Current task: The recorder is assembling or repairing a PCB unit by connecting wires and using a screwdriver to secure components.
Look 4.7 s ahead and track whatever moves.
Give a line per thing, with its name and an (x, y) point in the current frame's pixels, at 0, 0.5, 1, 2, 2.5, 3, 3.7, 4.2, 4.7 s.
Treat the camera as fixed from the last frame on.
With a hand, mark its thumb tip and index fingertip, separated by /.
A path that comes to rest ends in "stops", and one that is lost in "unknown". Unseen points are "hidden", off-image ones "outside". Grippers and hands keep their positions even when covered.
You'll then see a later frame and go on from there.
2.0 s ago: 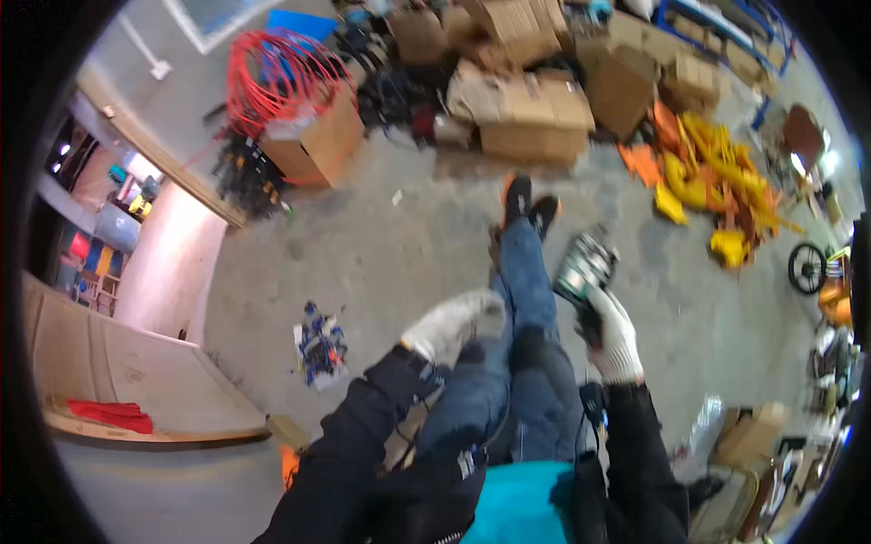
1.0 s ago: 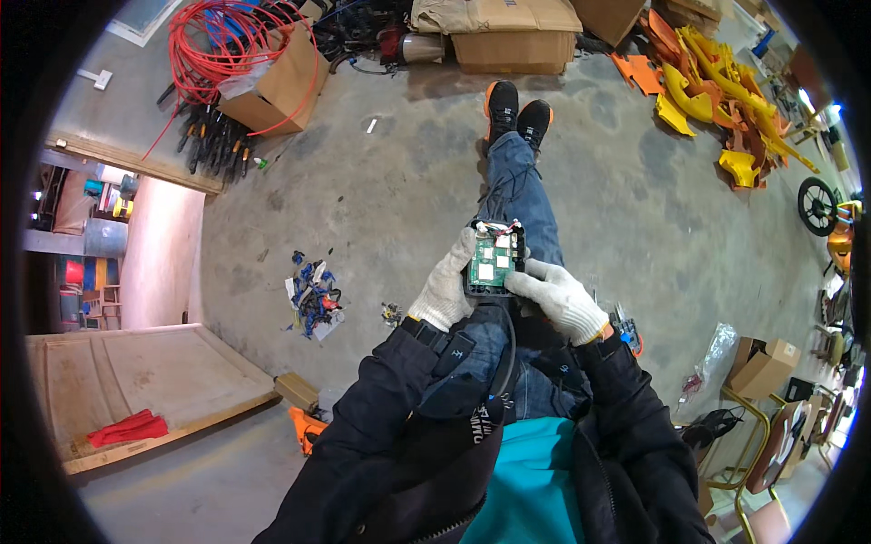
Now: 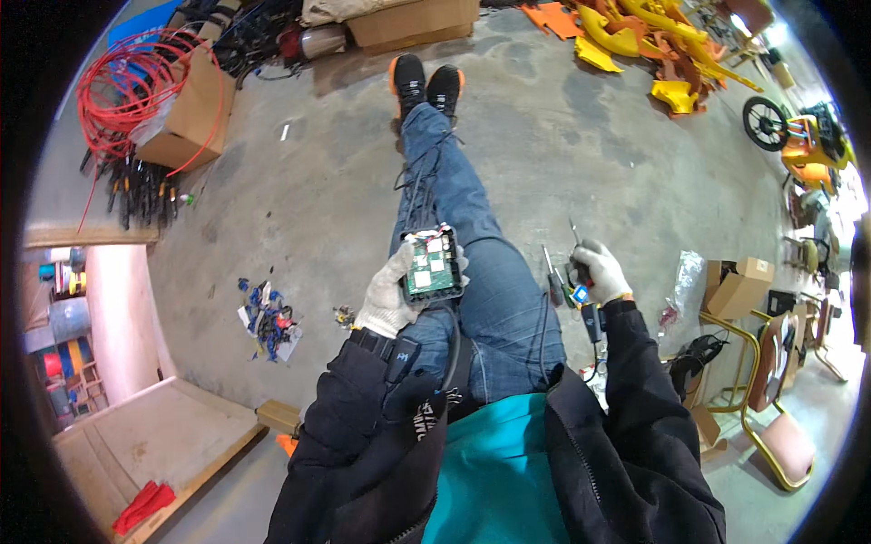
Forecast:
screwdriver with black and red handle: (580, 258) (565, 290) (564, 290) (561, 291) (567, 283) (568, 284) (568, 285) (606, 255) (499, 218)
left hand: (405, 242)/(446, 235) (410, 240)/(445, 238) (406, 240)/(439, 241) (407, 239)/(440, 241) (428, 245)/(452, 246) (428, 246)/(454, 245) (428, 246)/(450, 246) (417, 241)/(449, 241) (413, 262)/(440, 238)
right hand: (574, 256)/(574, 246) (559, 317)/(562, 319) (538, 305)/(541, 310) (537, 308)/(539, 314) (550, 309)/(553, 311) (549, 303)/(552, 308) (547, 306)/(545, 305) (611, 242)/(597, 241) (494, 243)/(491, 242)

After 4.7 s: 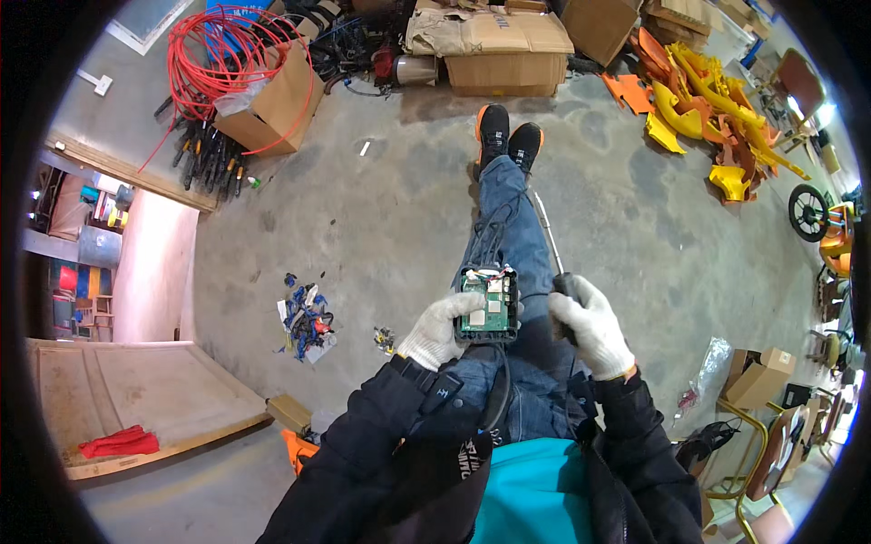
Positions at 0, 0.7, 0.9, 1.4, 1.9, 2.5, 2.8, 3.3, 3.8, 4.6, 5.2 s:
black box with green circuit board and cables: (487, 303) (505, 310) (501, 312) (499, 319) (498, 329) (503, 341) (515, 350) (507, 307) stops
screwdriver with black and red handle: (562, 276) (548, 283) (542, 286) (539, 291) (534, 299) (528, 300) (525, 275) (541, 291) stops
left hand: (479, 299)/(505, 283) (492, 299)/(469, 260) (486, 306)/(481, 265) (477, 308)/(481, 286) (486, 309)/(490, 290) (500, 314)/(509, 294) (518, 309)/(520, 298) (454, 270)/(457, 264) (478, 301)/(487, 300) (483, 311)/(491, 304) (481, 316)/(484, 304)
right hand: (554, 297)/(550, 296) (526, 313)/(530, 297) (521, 315)/(530, 302) (519, 320)/(532, 309) (518, 327)/(524, 312) (513, 327)/(518, 305) (515, 323)/(519, 299) (522, 309)/(516, 297) (528, 307)/(523, 297) (529, 305)/(525, 294) (530, 302)/(524, 286)

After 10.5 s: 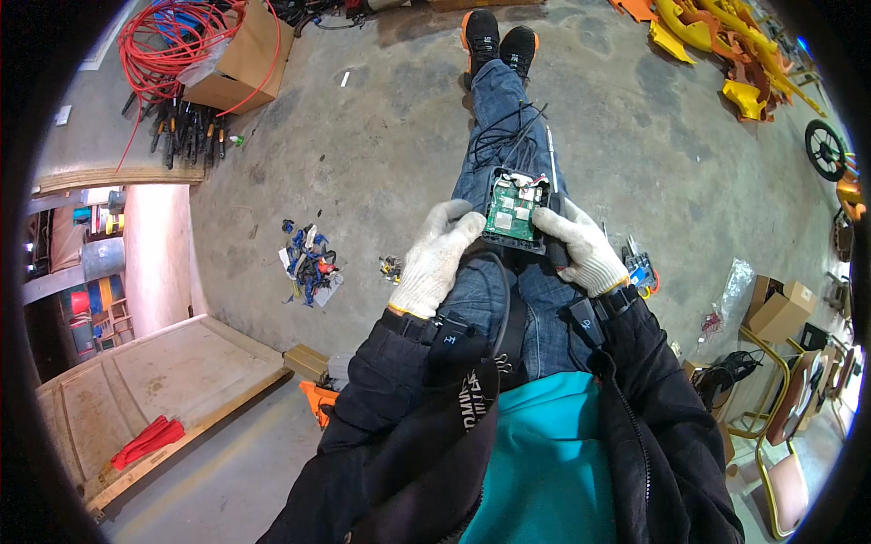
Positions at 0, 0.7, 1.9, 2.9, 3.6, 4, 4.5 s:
black box with green circuit board and cables: (516, 209) (520, 219) (513, 217) (502, 226) (499, 224) (498, 222) (481, 214)
screwdriver with black and red handle: (555, 193) (551, 196) (551, 197) (622, 263) (591, 231) (609, 259) (612, 256)
left hand: (475, 214)/(473, 206) (514, 196)/(522, 176) (476, 178)/(471, 163) (488, 222)/(500, 211) (485, 226)/(491, 220) (482, 224)/(493, 213) (464, 223)/(480, 190)
right hand: (539, 207)/(531, 201) (534, 218)/(528, 207) (532, 218)/(525, 208) (614, 238)/(618, 243) (588, 240)/(597, 238) (611, 269)/(610, 269) (615, 183)/(607, 183)

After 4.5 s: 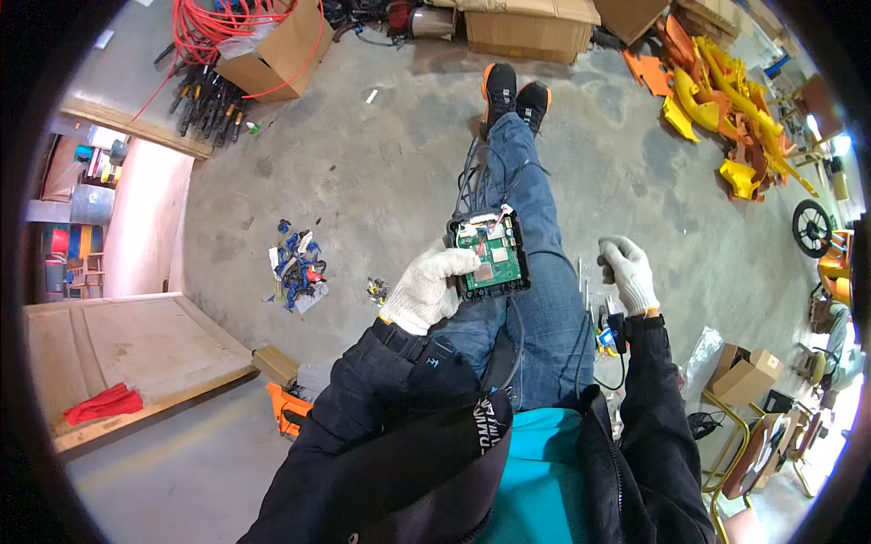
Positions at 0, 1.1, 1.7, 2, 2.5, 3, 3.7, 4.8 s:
black box with green circuit board and cables: (489, 254) (497, 285) (494, 336) (483, 373) (478, 420) (436, 354) (458, 273) (448, 225)
left hand: (473, 259)/(490, 232) (476, 272)/(498, 250) (443, 320)/(512, 282) (380, 378)/(508, 338) (414, 419)/(522, 355) (376, 333)/(462, 278) (445, 230)/(480, 224) (434, 181)/(454, 195)
right hand: (606, 246)/(599, 245) (536, 303)/(530, 282) (536, 363)/(540, 320) (533, 389)/(541, 337) (579, 393)/(576, 350) (671, 288)/(660, 272) (605, 343)/(602, 349) (569, 333)/(573, 332)

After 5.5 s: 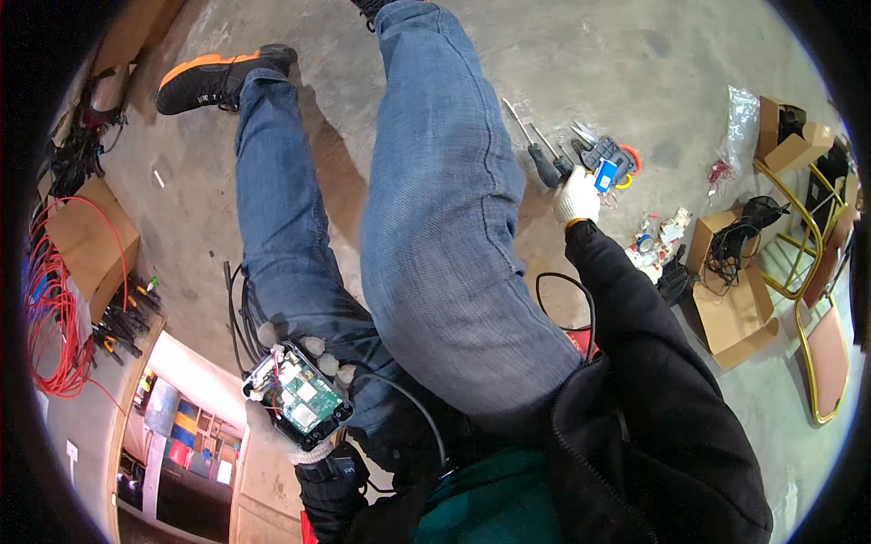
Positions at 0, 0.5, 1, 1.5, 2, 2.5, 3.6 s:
black box with green circuit board and cables: (298, 396) (299, 394) (306, 388) (308, 387) (303, 383) (304, 385) (311, 437)
left hand: (243, 404)/(269, 323) (242, 403)/(268, 320) (255, 402)/(287, 316) (256, 400)/(288, 318) (246, 394)/(275, 317) (244, 392)/(279, 318) (265, 460)/(274, 385)
right hand: (566, 180)/(573, 177) (560, 180)/(570, 170) (574, 167)/(577, 162) (566, 170)/(570, 164) (563, 193)/(570, 182) (552, 157)/(568, 152) (585, 164)/(588, 156)

